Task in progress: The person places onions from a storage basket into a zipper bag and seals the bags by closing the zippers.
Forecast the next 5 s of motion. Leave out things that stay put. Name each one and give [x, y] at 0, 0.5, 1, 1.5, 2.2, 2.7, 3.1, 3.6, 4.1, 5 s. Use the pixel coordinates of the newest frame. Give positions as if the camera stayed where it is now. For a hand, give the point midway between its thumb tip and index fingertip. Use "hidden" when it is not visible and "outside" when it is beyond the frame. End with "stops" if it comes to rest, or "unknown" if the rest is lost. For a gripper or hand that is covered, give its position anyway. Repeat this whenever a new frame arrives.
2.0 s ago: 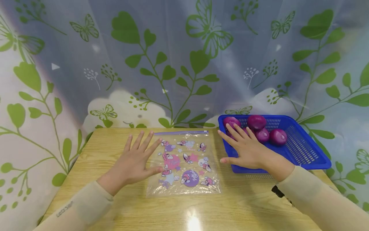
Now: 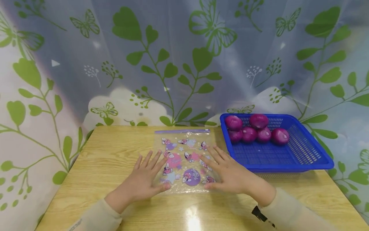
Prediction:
right hand: [201, 167] [200, 171] [200, 172] [202, 173] [202, 172] [202, 174] [202, 175] [200, 178] [196, 181] [189, 188]

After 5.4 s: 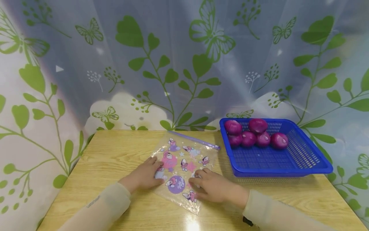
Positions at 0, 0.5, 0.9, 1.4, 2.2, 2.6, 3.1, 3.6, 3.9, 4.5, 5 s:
left hand: [164, 169] [166, 176] [165, 178] [164, 174] [165, 169] [167, 181] [168, 182] [167, 174] [166, 171] [169, 178] [170, 178]
right hand: [192, 184] [198, 168] [197, 168] [198, 175] [196, 174] [197, 169] [197, 169] [196, 174] [195, 177] [198, 168] [197, 169]

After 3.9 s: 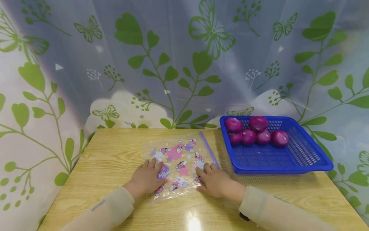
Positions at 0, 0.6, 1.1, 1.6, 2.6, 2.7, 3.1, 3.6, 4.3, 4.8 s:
left hand: [166, 169] [170, 176] [170, 175] [169, 169] stops
right hand: [196, 175] [198, 165] [198, 166] [197, 168] [204, 163] [204, 162] [208, 157] [209, 156] [212, 155] [209, 157]

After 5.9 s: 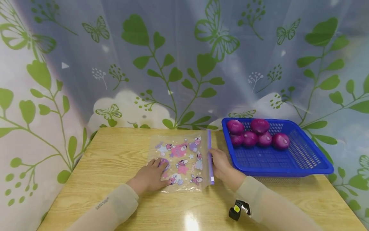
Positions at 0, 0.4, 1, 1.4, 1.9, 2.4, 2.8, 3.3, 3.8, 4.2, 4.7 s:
right hand: [206, 148] [203, 147] [202, 148] [202, 147] [200, 146] [199, 146] stops

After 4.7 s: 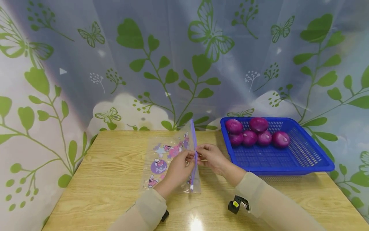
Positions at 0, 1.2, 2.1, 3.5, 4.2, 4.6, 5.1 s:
clear cartoon-print zipper bag: [175, 161] [177, 160] [180, 158] [186, 156] [186, 154] stops
left hand: [194, 155] [191, 152] [187, 147] [181, 146] [176, 146] [174, 146] [173, 146]
right hand: [196, 148] [199, 151] [205, 147] [213, 145] [214, 144] stops

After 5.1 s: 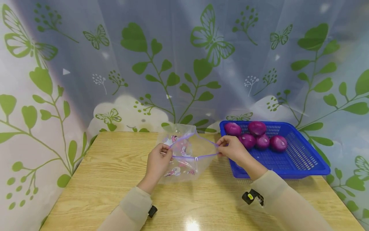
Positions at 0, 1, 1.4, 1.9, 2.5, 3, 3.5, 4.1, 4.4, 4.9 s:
left hand: [173, 148] [172, 148] [170, 149] [176, 149] [181, 149] [182, 150] [183, 149] stops

